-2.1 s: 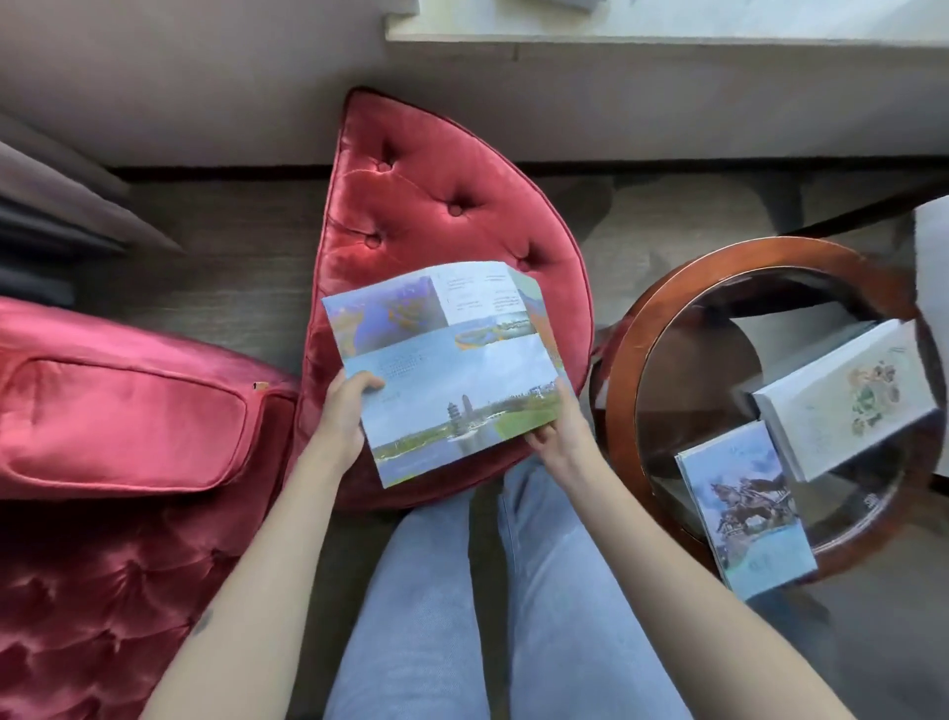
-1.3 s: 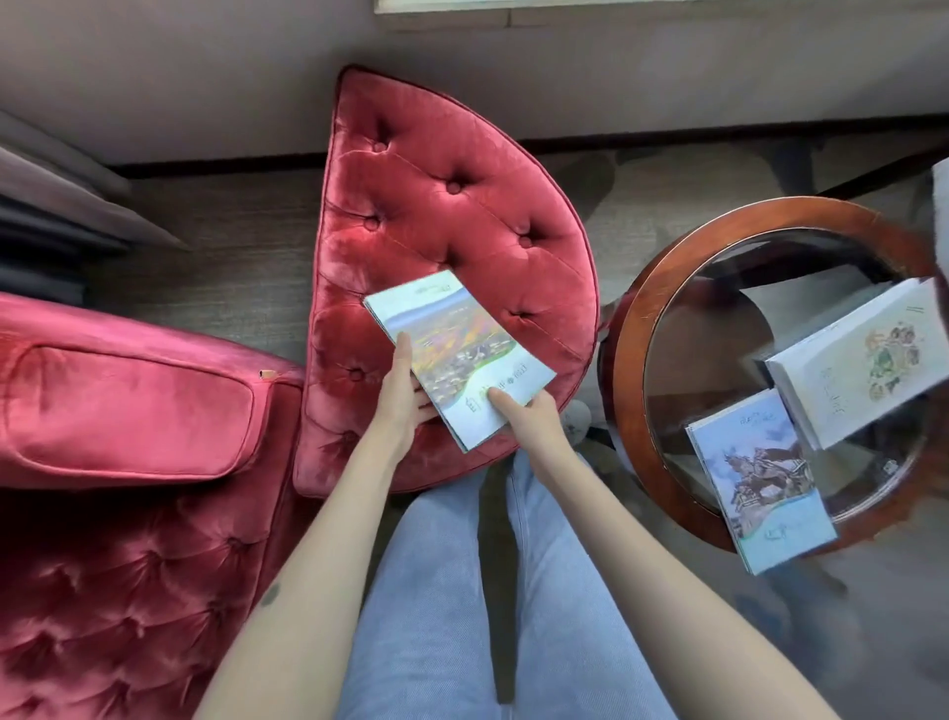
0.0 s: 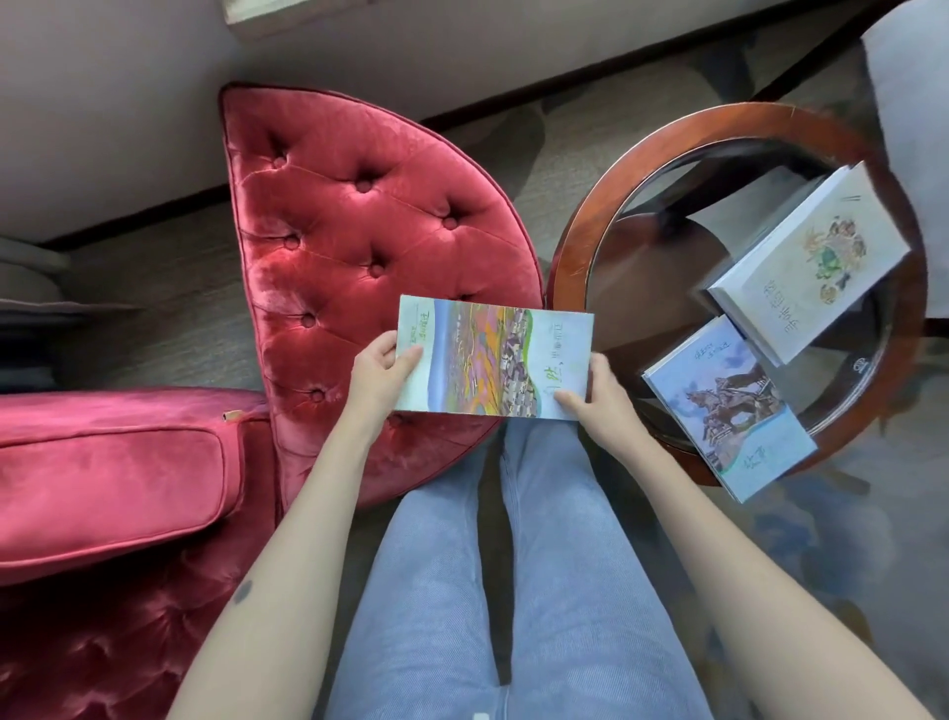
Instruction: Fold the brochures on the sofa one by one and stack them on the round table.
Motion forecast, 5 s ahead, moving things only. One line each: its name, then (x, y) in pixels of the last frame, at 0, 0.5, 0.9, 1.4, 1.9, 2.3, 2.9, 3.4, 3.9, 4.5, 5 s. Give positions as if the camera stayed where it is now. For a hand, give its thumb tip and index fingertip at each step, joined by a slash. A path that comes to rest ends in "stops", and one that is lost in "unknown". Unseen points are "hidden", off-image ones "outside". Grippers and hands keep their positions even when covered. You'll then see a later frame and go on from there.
brochure with colorful landscape cover: (492, 359) (516, 367) (604, 390) (736, 419) (737, 409) (722, 402) (680, 432) (686, 423) (785, 376) (730, 355) (729, 347)
left hand: (417, 350)/(421, 338) (447, 334)/(454, 322) (538, 350)/(543, 343) (678, 367)/(668, 362) (693, 355)/(680, 334) (689, 425)/(662, 431) (669, 431)/(640, 428) (674, 404)/(678, 388) (707, 353)/(753, 328) (686, 346)/(696, 310) (698, 334)/(726, 327)
right hand: (557, 391)/(571, 355) (551, 316)/(552, 326) (671, 372)/(671, 368) (798, 421)/(793, 418) (799, 419)/(793, 417) (785, 415)/(791, 393) (729, 448)/(735, 444) (704, 446)/(716, 447) (792, 393)/(818, 379) (767, 399)/(786, 357) (778, 360)/(768, 339)

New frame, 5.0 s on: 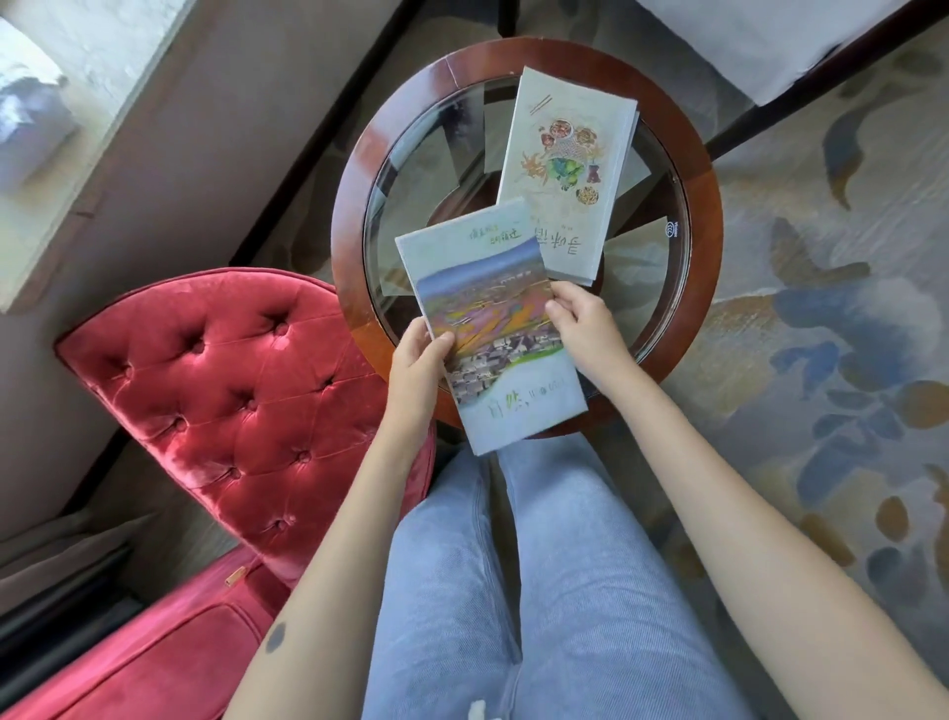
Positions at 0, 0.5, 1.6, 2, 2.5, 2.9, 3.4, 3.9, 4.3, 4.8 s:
brochure with colorful landscape cover: (492, 325) (460, 304) (518, 337) (549, 277) (551, 330) (531, 360) (533, 455) (591, 404) (605, 242) (547, 188)
left hand: (449, 339)/(460, 323) (416, 326)/(429, 316) (406, 311)/(428, 296) (447, 299)/(462, 276) (480, 337)/(488, 318) (471, 371)/(478, 353) (459, 497)/(469, 476) (517, 467)/(513, 444) (571, 323)/(567, 320) (528, 272)/(524, 278)
right hand: (549, 304)/(541, 284) (534, 313)/(520, 311) (586, 255)/(583, 273) (406, 325)/(396, 221) (521, 316)/(529, 236) (595, 294)/(623, 249) (612, 375)/(602, 360) (657, 311)/(650, 309) (634, 147)/(654, 147) (568, 105)/(574, 95)

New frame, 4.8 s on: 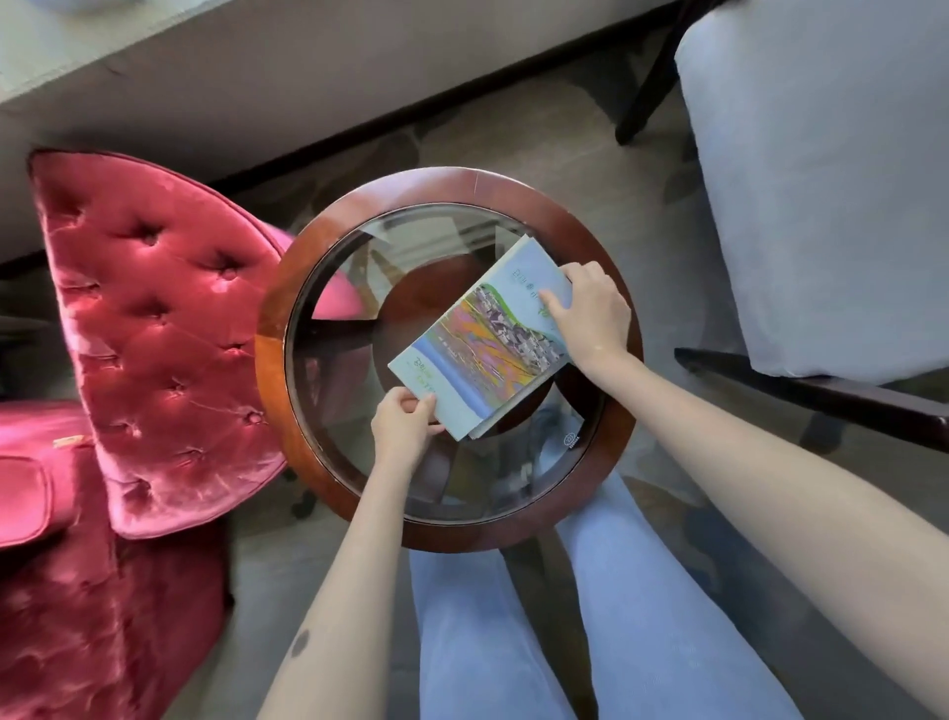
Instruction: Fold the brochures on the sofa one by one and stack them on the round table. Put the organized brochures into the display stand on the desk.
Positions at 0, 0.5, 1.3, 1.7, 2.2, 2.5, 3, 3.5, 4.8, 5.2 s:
brochure with colorful landscape cover: (488, 338) (493, 330) (489, 357) (475, 363) (472, 379) (492, 406) (504, 341) (465, 358) (479, 352) (535, 306)
cream brochure stack with food illustrations: hidden hidden hidden hidden hidden hidden (491, 321) (450, 344) hidden hidden
left hand: (427, 395)/(423, 395) (436, 383)/(429, 386) (462, 384)/(476, 393) (451, 408)/(456, 411) (457, 397)/(448, 417) (454, 401)/(437, 398) (427, 395)/(406, 382) (429, 399)/(406, 372) (419, 371)/(402, 337) (400, 302)/(391, 222)
right hand: (547, 287)/(563, 277) (554, 277)/(570, 267) (559, 331)/(577, 335) (569, 324)/(569, 316) (528, 357)/(527, 342) (525, 405)/(540, 393) (536, 341)/(524, 321) (535, 349)/(510, 319) (551, 351)/(552, 319) (693, 344)/(702, 270)

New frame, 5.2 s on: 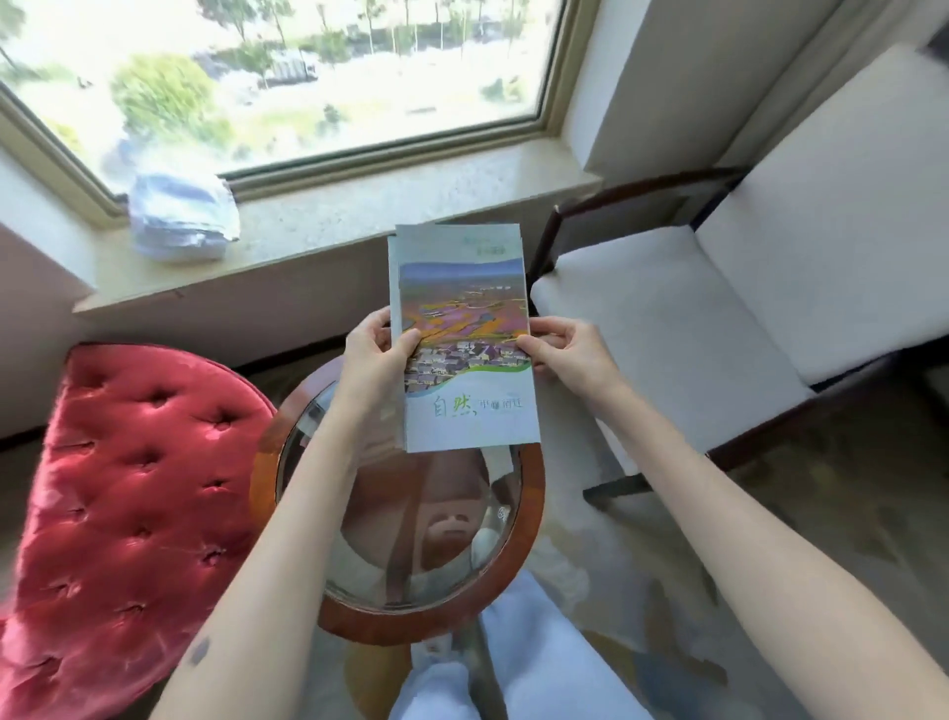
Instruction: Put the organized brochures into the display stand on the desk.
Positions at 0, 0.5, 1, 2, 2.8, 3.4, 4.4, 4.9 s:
brochure with colorful landscape cover: (466, 336) (930, 331) outside outside outside outside outside outside
left hand: (419, 331)/(414, 310) (715, 261)/(736, 240) outside outside outside outside outside outside
right hand: (518, 339)/(521, 326) (877, 335)/(877, 308) outside outside outside outside outside outside

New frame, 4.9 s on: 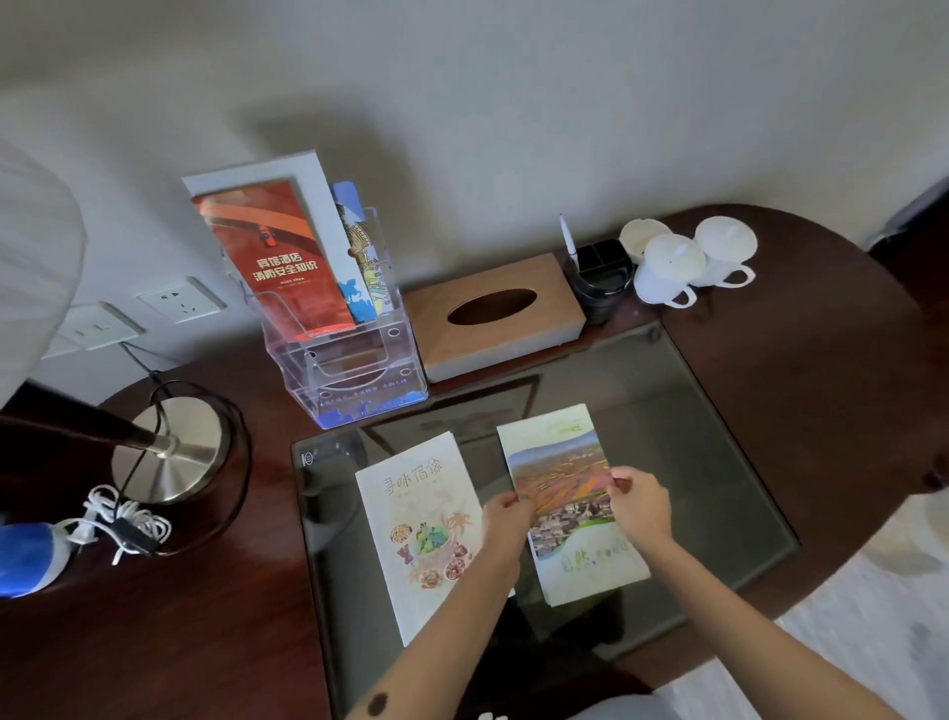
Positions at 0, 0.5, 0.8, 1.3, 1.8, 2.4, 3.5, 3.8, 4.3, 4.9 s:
brochure with colorful landscape cover: (571, 502) (566, 495) (560, 492) (560, 492) (560, 492) (560, 492) (560, 492) (560, 492) (560, 492) (600, 509)
cream brochure stack with food illustrations: (427, 534) (427, 534) (421, 535) (424, 544) (376, 454) (280, 223) (317, 304) stops
left hand: (531, 516)/(540, 510) (523, 480)/(533, 478) (371, 516)/(331, 503) (401, 546)/(391, 547) (356, 477)/(350, 447) (252, 263)/(238, 247) (254, 322)/(258, 315) (321, 341)/(325, 333) (503, 479)/(484, 474) (533, 491)/(530, 486)
right hand: (618, 487)/(611, 472) (603, 472)/(615, 453) (471, 480)/(476, 444) (474, 505)/(492, 468) (444, 432)/(434, 421) (349, 227)/(351, 216) (369, 289)/(370, 282) (434, 278)/(440, 260) (617, 450)/(639, 427) (611, 467)/(629, 441)

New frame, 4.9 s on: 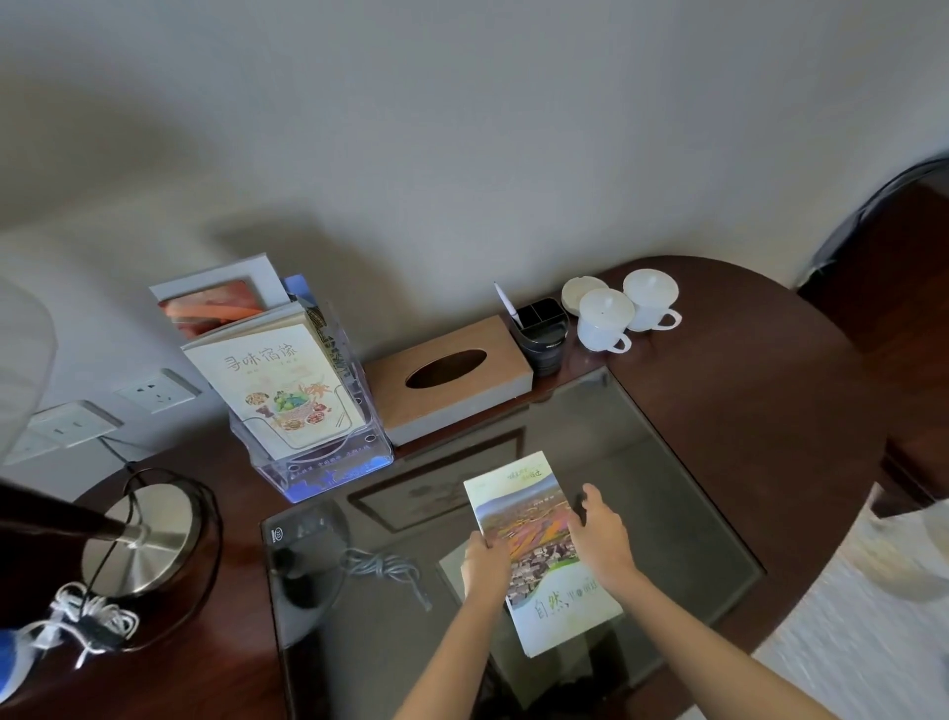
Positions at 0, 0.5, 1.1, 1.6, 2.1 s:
brochure with colorful landscape cover: (540, 549) (529, 572) (243, 392) (192, 410) (203, 416)
left hand: (495, 542)/(495, 539) (485, 563)/(496, 547) (230, 401)/(233, 379) (218, 413)/(210, 399) (251, 438)/(247, 426)
right hand: (569, 510)/(585, 483) (556, 540)/(562, 523) (322, 354)/(326, 362) (298, 372)/(316, 385) (323, 404)/(328, 409)

